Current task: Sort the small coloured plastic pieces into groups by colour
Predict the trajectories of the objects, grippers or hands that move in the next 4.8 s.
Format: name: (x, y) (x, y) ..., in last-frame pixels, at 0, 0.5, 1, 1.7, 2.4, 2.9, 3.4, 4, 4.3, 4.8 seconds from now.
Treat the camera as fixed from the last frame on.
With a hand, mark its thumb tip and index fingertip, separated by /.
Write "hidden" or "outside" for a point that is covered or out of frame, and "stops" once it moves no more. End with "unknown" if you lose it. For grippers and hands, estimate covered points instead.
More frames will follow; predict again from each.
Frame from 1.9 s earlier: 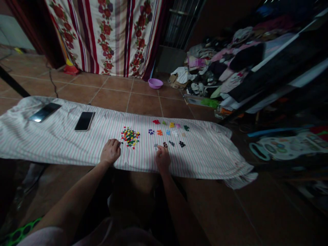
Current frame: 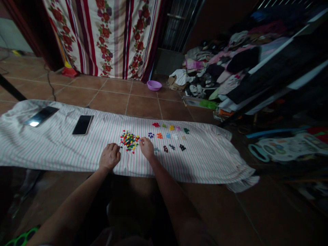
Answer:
small light blue plastic piece: (140, 140) (158, 136) (169, 134) (168, 135) hidden hidden hidden hidden hidden hidden
small cream plastic piece: hidden hidden hidden hidden hidden hidden (133, 151) (133, 151) (136, 150) (143, 151)
right hand: (141, 142)/(140, 141) (159, 138)/(157, 136) (170, 135)/(168, 133) (170, 135)/(167, 133) (137, 153)/(134, 150) (133, 153)/(132, 151) (133, 153)/(132, 151) (133, 151)/(135, 151) (136, 150)/(137, 150) (144, 153)/(142, 151)

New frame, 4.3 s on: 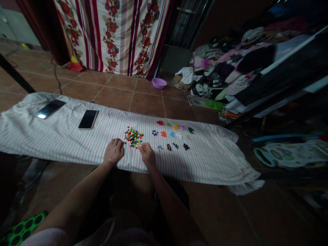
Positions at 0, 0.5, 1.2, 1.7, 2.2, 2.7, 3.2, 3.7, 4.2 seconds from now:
small cream plastic piece: (140, 146) (146, 148) (172, 147) (184, 140) (183, 136) (182, 134) hidden hidden hidden
right hand: (140, 147)/(141, 146) (148, 150)/(146, 148) (172, 149)/(171, 146) (185, 143)/(184, 140) (185, 137)/(183, 135) (183, 136)/(180, 134) (179, 136)/(176, 135) (142, 145)/(140, 144) (134, 147)/(133, 146)

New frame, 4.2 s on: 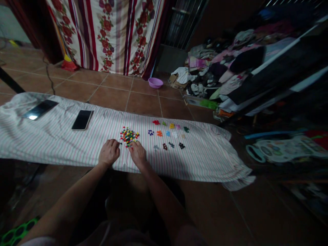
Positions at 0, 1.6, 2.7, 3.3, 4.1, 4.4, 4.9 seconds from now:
small dark grey plastic piece: (130, 145) (141, 147) (173, 147) (173, 146) hidden hidden hidden
right hand: (129, 147)/(129, 146) (144, 148)/(142, 146) (176, 150)/(174, 146) (177, 150)/(174, 146) (167, 145)/(165, 142) (151, 145)/(148, 143) (134, 139)/(131, 138)

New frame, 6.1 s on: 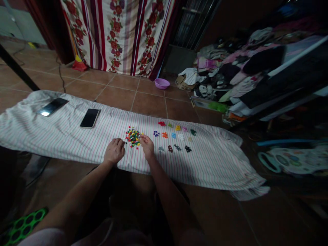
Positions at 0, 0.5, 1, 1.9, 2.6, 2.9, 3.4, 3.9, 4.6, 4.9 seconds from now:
small dark grey plastic piece: (140, 136) (145, 140) (158, 144) (179, 150) (178, 148) (178, 148) hidden hidden hidden hidden

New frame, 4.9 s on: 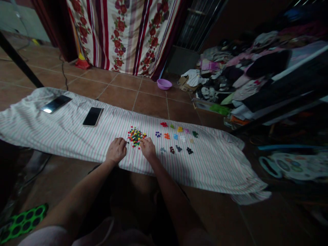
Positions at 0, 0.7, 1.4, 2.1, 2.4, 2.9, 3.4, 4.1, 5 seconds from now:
small pink plastic piece: hidden (138, 141) (144, 142) (170, 144) (175, 143) (179, 143) (186, 141) (190, 134) hidden
right hand: (141, 142)/(139, 141) (139, 141)/(139, 141) (145, 144)/(145, 142) (170, 145)/(170, 144) (175, 144)/(175, 143) (180, 144)/(179, 143) (188, 143)/(186, 141) (191, 135)/(189, 134) unknown

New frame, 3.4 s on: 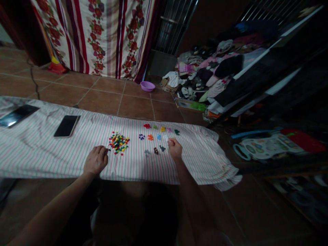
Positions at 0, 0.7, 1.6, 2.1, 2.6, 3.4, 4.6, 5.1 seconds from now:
small pink plastic piece: (169, 140) (172, 132) hidden hidden hidden hidden hidden hidden
small reddish-pink plastic piece: hidden hidden hidden hidden hidden (125, 140) (129, 140) (147, 137)
right hand: (170, 141)/(168, 140) (173, 134)/(171, 133) unknown

